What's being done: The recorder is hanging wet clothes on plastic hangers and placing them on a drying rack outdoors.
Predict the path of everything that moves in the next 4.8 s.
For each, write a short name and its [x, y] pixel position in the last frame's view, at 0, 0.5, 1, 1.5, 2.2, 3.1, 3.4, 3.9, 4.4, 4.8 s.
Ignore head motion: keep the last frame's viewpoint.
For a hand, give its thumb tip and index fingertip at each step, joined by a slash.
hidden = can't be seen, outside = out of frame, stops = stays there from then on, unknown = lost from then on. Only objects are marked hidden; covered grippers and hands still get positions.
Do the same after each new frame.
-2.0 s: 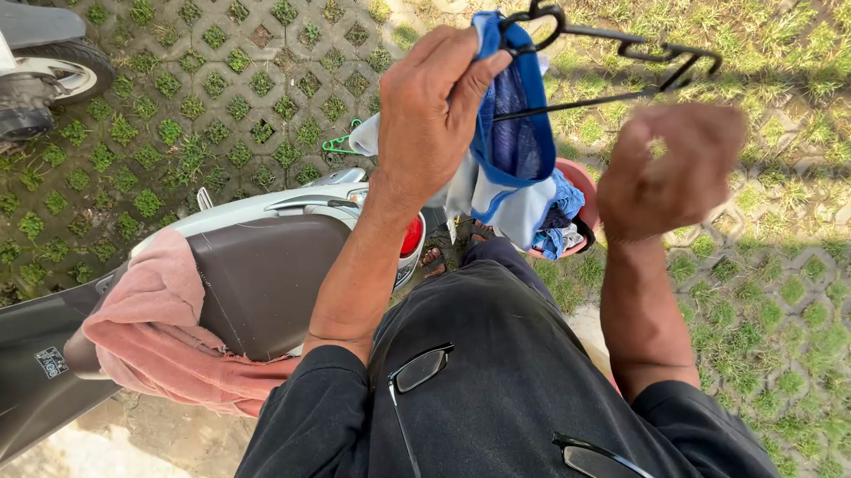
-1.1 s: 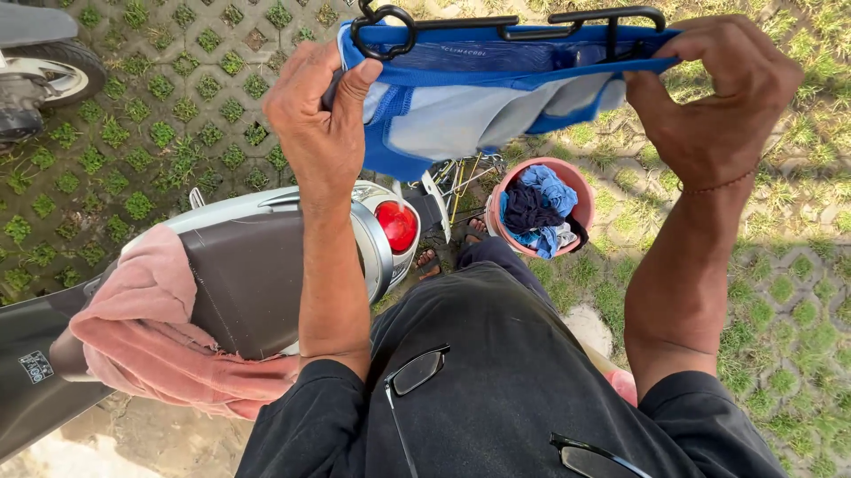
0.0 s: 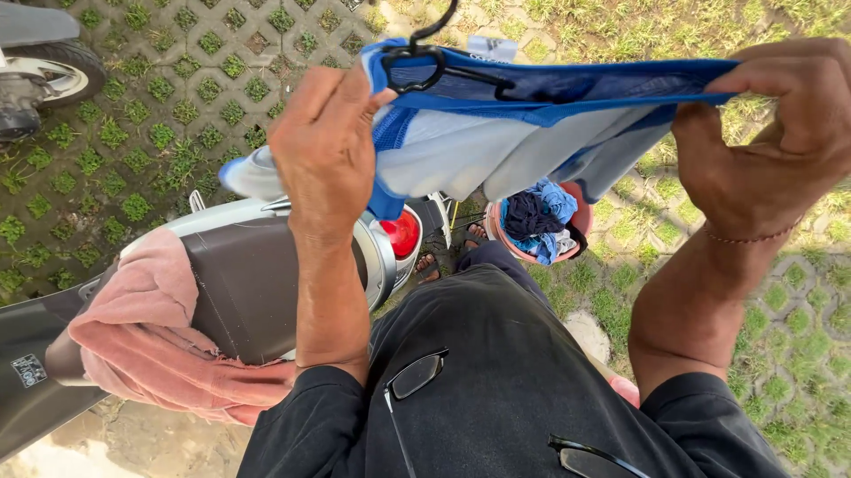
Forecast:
grey shirt with blue trim: [512, 133] [481, 164] [527, 152] [491, 175] [454, 162] [475, 139] [500, 139] [473, 162] [436, 159] [440, 153]
black plastic hanger: [432, 69] [485, 102] [576, 64] [563, 72] [435, 72] [506, 36] [551, 8] [558, 32] [389, 75] [359, 81]
left hand: [379, 89]/[373, 55] [457, 125]/[436, 110] [432, 136]/[456, 139] [386, 100]/[382, 105] [386, 115]/[361, 91] [370, 126]/[340, 73] [373, 115]/[364, 78] [356, 106]/[334, 74] [346, 108]/[334, 86] [320, 106]/[301, 88]
right hand: [704, 95]/[730, 84] [513, 112]/[518, 85] [620, 63]/[622, 44] [590, 80]/[589, 57] [562, 77]/[563, 66] [593, 60]/[588, 23] [631, 35]/[640, 3] [632, 40]/[629, 33] [558, 63]/[556, 48] [566, 85]/[571, 63]

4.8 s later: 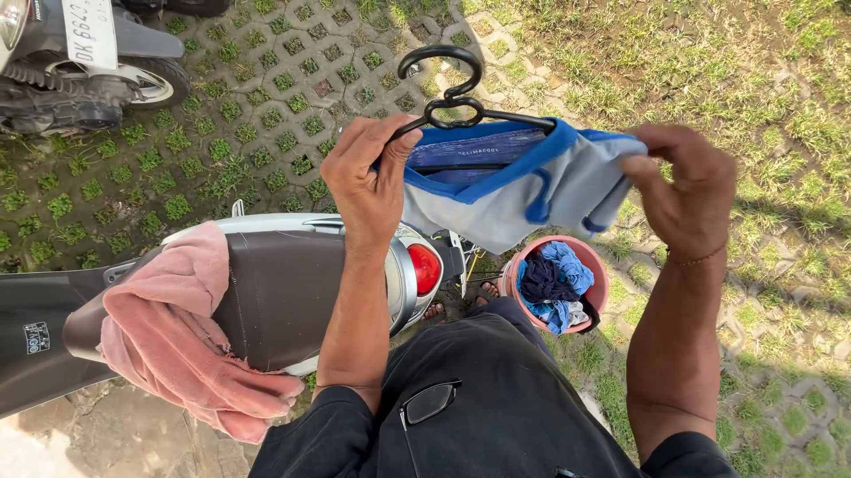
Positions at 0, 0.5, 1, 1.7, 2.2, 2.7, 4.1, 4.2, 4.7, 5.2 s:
grey shirt with blue trim: [505, 189] [520, 193] [526, 189] [532, 198] [496, 189] [492, 167] [526, 183] [531, 176] [521, 186] [496, 188]
black plastic hanger: [455, 117] [461, 121] [541, 112] [548, 113] [487, 111] [440, 84] [584, 94] [598, 88] [536, 112] [508, 111]
left hand: [416, 130]/[408, 112] [423, 139]/[415, 126] [440, 151]/[435, 127] [443, 146]/[438, 125] [435, 128]/[429, 110] [402, 113]/[393, 99] [437, 134]/[434, 113] [436, 128]/[434, 107] [474, 122]/[475, 108] [449, 120]/[442, 102]
right hand: [624, 155]/[628, 140] [693, 111]/[677, 147] [628, 141]/[646, 128] [624, 154]/[647, 146] [622, 141]/[625, 126] [593, 150]/[617, 151] [642, 117]/[645, 117] [653, 114]/[658, 115] [599, 132]/[605, 124] [576, 158]/[589, 149]

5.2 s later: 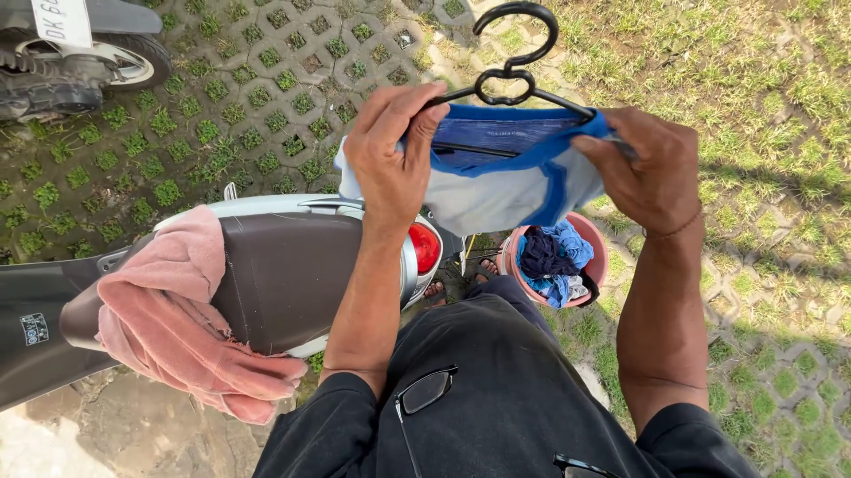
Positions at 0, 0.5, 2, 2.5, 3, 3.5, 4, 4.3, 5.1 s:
grey shirt with blue trim: [495, 173] [550, 191] outside outside outside outside outside outside outside
black plastic hanger: [505, 90] [595, 116] outside outside outside outside outside outside hidden
left hand: [443, 102]/[436, 83] [495, 139]/[487, 114] outside outside outside outside outside outside outside
right hand: [577, 138]/[591, 127] [632, 181]/[653, 168] outside outside outside outside outside outside outside

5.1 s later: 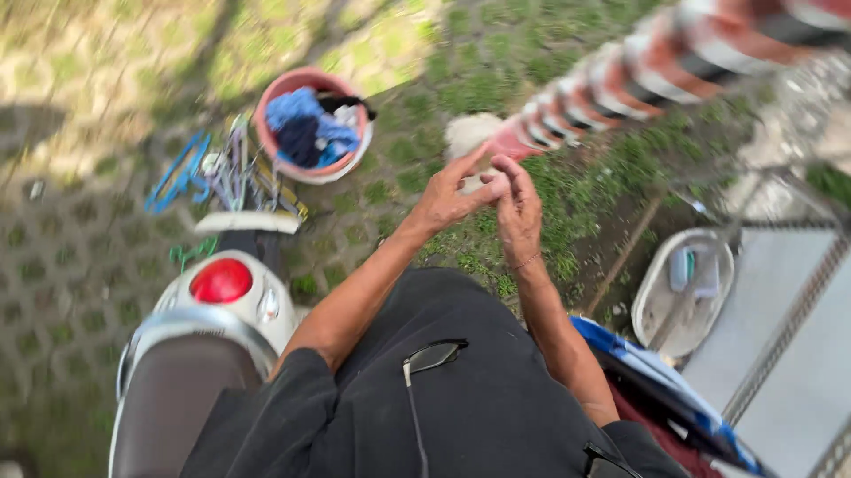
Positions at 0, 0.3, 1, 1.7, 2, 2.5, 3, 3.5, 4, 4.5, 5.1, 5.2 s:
light blue shorts: [308, 117] [308, 117] [308, 117] [304, 138] [299, 138] [313, 138] [315, 105] [330, 88] [305, 86] [272, 69] [339, 137] [335, 134]
left hand: [496, 188]/[486, 142] [469, 169]/[447, 132] [333, 169]/[321, 168] [320, 170]/[330, 185] [332, 169]/[335, 176] [328, 165]/[334, 165] [330, 142]/[328, 146] [353, 120]/[340, 120] [338, 125]/[309, 114] [288, 123]/[271, 111] [361, 176]/[357, 174] [354, 169]/[349, 168]
right hand: [499, 180]/[498, 159] [470, 157]/[463, 142] [352, 137]/[354, 139] [343, 154]/[323, 143] [344, 163]/[326, 166] [342, 111]/[343, 109] [356, 80]/[351, 80] [364, 81]/[365, 79] [340, 101]/[341, 88] [336, 45]/[321, 35] [390, 139]/[377, 132] [389, 139]/[376, 133]

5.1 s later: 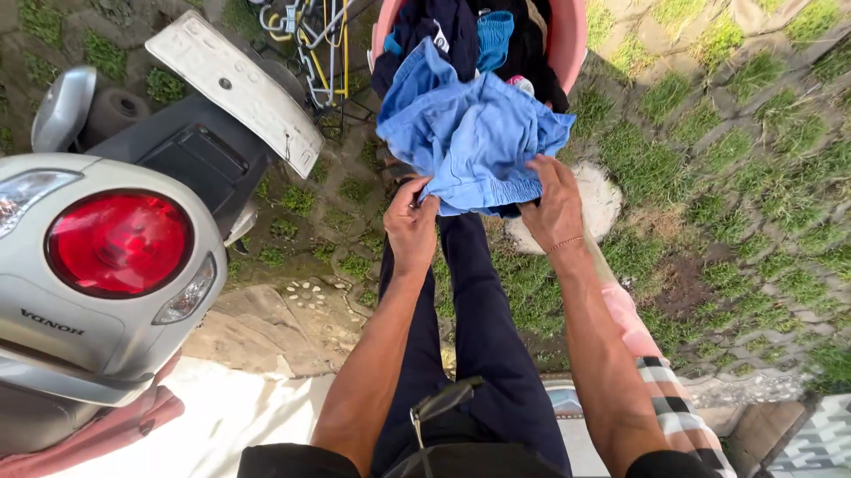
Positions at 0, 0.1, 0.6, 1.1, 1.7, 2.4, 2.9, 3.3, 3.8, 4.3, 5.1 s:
light blue shorts: [476, 135] [480, 138] [520, 149] [512, 175] [488, 174] [493, 140] [514, 98] [530, 105] [543, 127] [495, 185] hidden
left hand: [435, 196]/[431, 180] [439, 199]/[433, 182] [478, 195]/[465, 155] [444, 154]/[464, 134] [424, 154]/[442, 121] [401, 120]/[429, 100] [432, 99]/[432, 62] [432, 89]/[456, 59] [414, 88]/[448, 64] [209, 62]/outside unknown
right hand: [530, 197]/[529, 168] [530, 195]/[527, 165] [591, 123]/[572, 113] [611, 138]/[547, 114] [557, 135]/[533, 117] [562, 178]/[555, 105] [569, 138]/[560, 113] [619, 127]/[592, 96] [660, 89]/[609, 55] [766, 145]/[664, 76] unknown

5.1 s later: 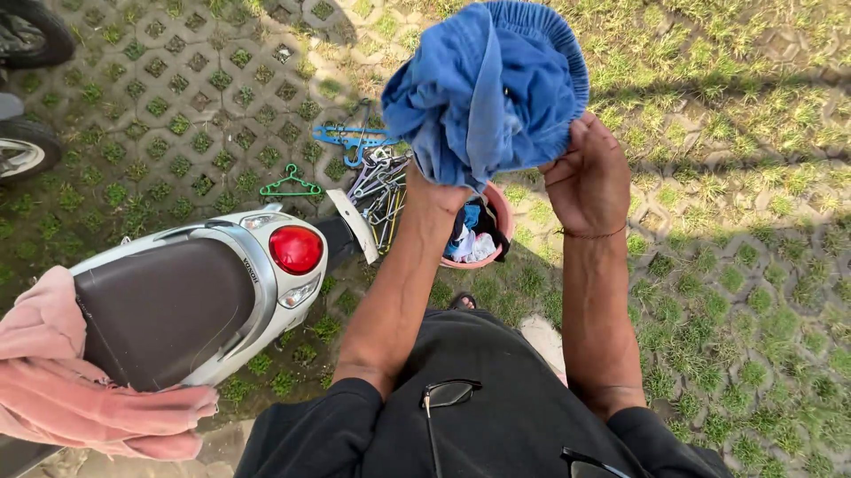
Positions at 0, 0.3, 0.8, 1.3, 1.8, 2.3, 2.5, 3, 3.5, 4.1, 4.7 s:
light blue shorts: [485, 96] [478, 127] [479, 88] [505, 111] [462, 126] [536, 143] [498, 139] [455, 113] [481, 121] [540, 133] [469, 129]
left hand: [428, 112]/[461, 90] [417, 121]/[449, 120] [394, 101]/[417, 82] [403, 82]/[439, 76] [418, 84]/[456, 78] [469, 148]/[474, 141] [440, 111]/[466, 97] [434, 120]/[440, 85] [449, 131]/[440, 80] [504, 170]/[490, 108] [404, 92]/[449, 84]
right hand: [579, 125]/[560, 110] [557, 106]/[538, 88] [560, 92]/[541, 76] [672, 97]/[662, 110] [495, 125]/[522, 93] [672, 100]/[649, 94] [602, 85]/[586, 123] [490, 145]/[511, 144] [541, 109]/[540, 118] [657, 76]/[642, 82] [494, 141]/[524, 70]

